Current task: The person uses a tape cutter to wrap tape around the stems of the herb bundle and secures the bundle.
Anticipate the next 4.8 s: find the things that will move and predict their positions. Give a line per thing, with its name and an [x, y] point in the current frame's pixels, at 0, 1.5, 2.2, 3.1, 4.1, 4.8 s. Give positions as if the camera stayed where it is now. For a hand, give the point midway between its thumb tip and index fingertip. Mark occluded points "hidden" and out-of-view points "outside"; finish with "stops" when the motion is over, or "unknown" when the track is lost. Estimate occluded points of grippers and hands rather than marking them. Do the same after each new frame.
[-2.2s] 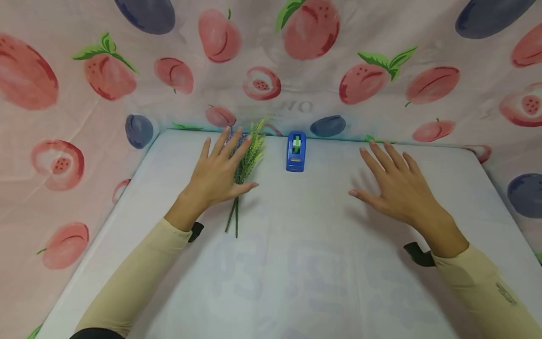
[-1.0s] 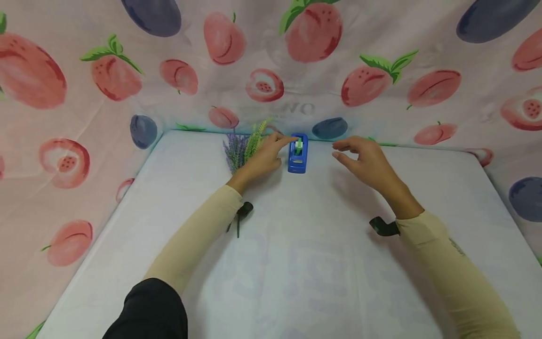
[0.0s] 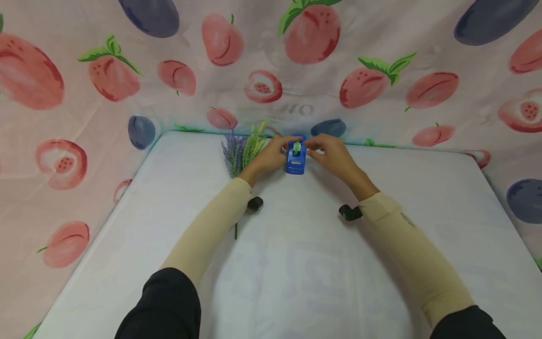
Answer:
right hand: [306, 149] [296, 141] [297, 139] [296, 140] [300, 140] [301, 142]

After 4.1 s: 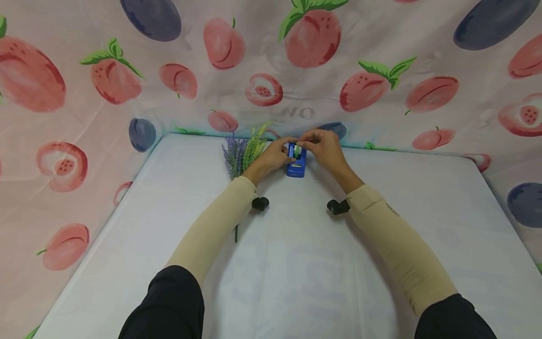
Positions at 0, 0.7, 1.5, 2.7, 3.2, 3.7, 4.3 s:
strip of clear tape: hidden [298, 146] [298, 149] [297, 156] [298, 158] [298, 162] [298, 164]
right hand: [300, 142] [301, 145] [301, 146] [302, 160] [302, 161] [302, 166] [302, 170]

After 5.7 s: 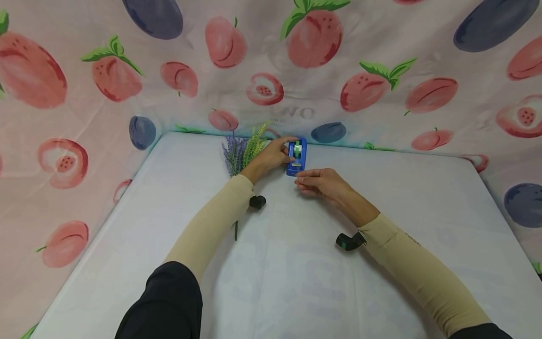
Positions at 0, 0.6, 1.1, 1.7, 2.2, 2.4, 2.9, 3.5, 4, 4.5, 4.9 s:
strip of clear tape: [297, 169] [296, 171] [297, 174] [296, 176] [296, 178] [296, 178] [295, 179] stops
right hand: [300, 178] [298, 182] [297, 186] [295, 189] [295, 192] [296, 192] [296, 194] [294, 200] [294, 201] [294, 203] [294, 205]

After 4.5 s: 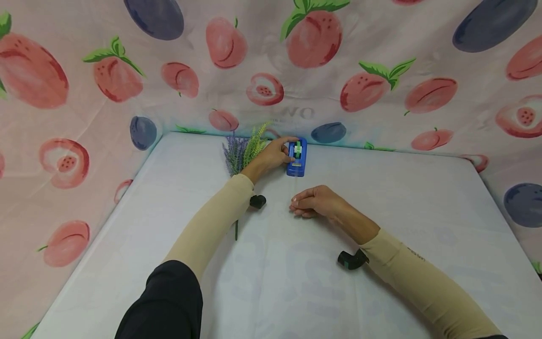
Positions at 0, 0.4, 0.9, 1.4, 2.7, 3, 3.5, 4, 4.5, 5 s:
left hand: [298, 150] [298, 150] [298, 150] [299, 150] [280, 150] [277, 151] [269, 154] [255, 157] [245, 165] [238, 178]

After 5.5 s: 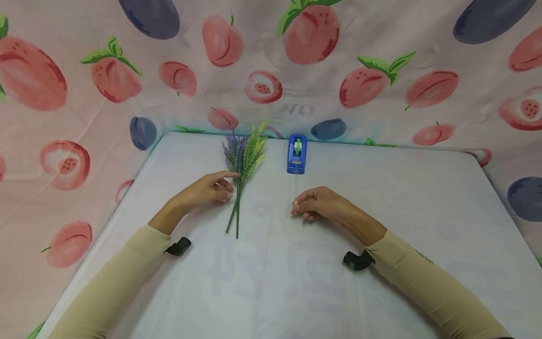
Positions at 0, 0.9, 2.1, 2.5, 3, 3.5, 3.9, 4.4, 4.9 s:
purple and green herb bundle: [244, 169] [245, 169] [244, 169] [246, 170] [248, 170] [260, 162] [280, 156] [310, 156] [339, 175]
left hand: [237, 185] [250, 194] [241, 194] [244, 197] [248, 201] [253, 203] [266, 200] [280, 192] [288, 192]

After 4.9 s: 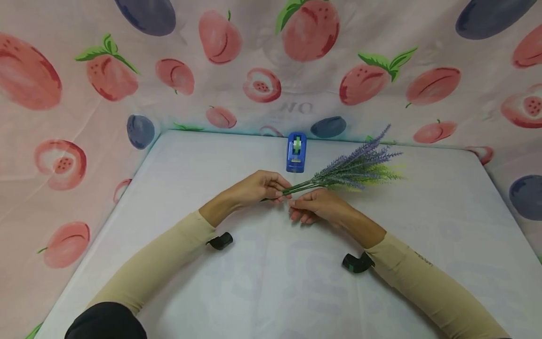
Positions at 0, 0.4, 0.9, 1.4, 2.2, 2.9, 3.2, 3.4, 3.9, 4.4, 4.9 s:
purple and green herb bundle: [339, 175] [343, 179] [344, 178] [346, 181] [356, 185] [360, 196] [361, 198] [361, 198] [358, 190] stops
right hand: [291, 208] [292, 204] [292, 199] [294, 190] [302, 195] [303, 194] [303, 191] stops

